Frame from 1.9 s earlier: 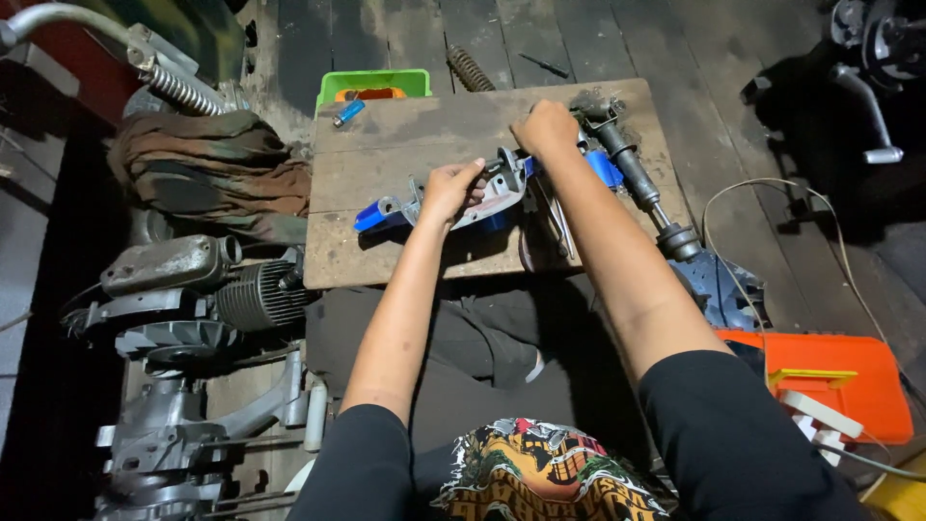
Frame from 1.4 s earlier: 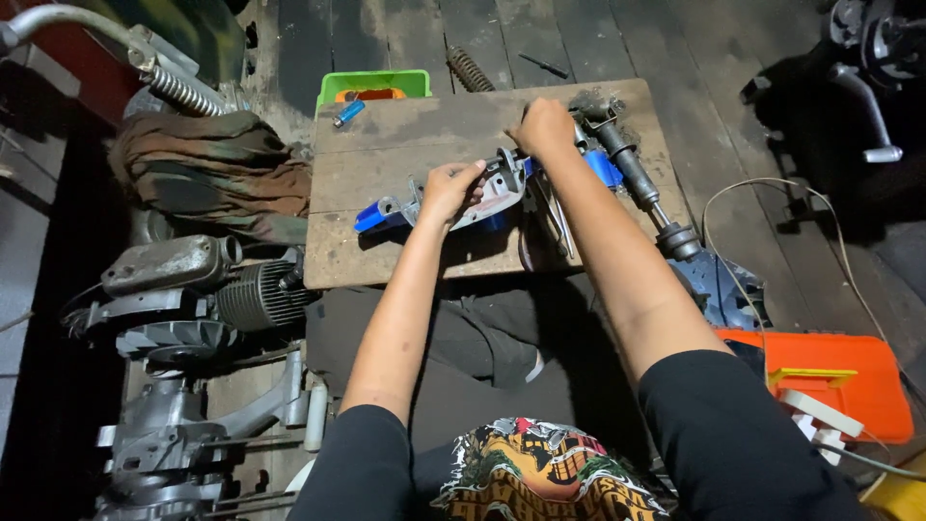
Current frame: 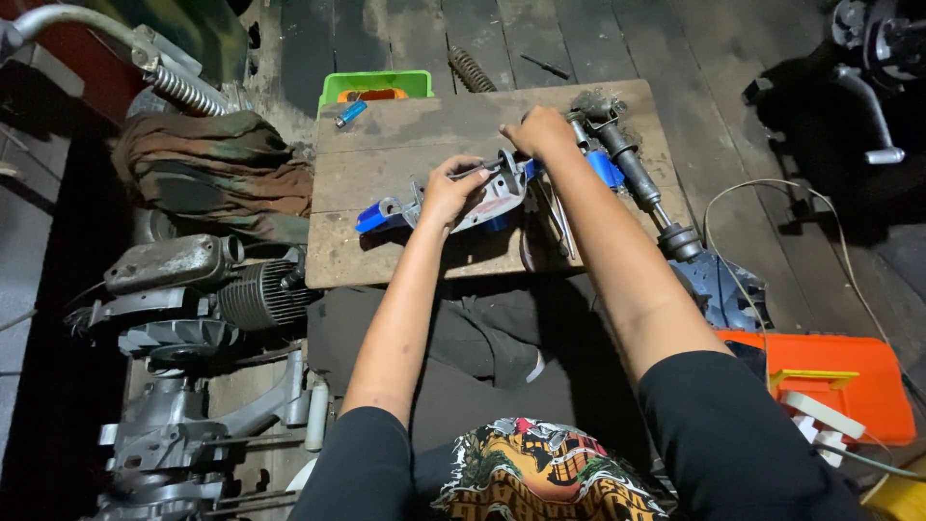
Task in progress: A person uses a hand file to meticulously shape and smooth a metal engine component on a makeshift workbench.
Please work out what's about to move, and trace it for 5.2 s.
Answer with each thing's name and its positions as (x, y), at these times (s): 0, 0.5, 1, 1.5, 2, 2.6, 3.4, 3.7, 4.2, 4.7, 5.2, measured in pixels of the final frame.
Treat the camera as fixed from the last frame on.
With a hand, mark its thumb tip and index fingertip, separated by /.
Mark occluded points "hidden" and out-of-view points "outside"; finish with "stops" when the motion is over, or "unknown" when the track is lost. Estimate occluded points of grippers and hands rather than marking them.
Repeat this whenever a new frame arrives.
right hand: (509, 130)/(531, 133) (509, 133)/(536, 130) (510, 129)/(543, 129) (527, 133)/(542, 131) (528, 134)/(541, 128) (518, 140)/(538, 132) stops

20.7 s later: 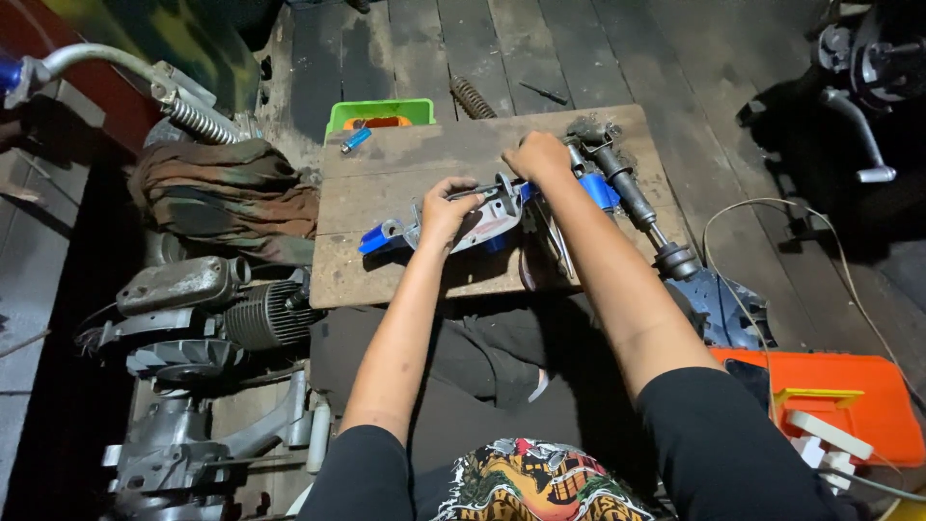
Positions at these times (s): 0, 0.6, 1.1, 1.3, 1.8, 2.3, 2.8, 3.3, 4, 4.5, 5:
left hand: (481, 197)/(472, 185) (480, 189)/(471, 183) (478, 188)/(473, 185) (478, 188)/(474, 185) (473, 185)/(465, 179) (474, 193)/(468, 179) (472, 185)/(466, 181) (466, 181)/(465, 183) (473, 186)/(466, 182) stops

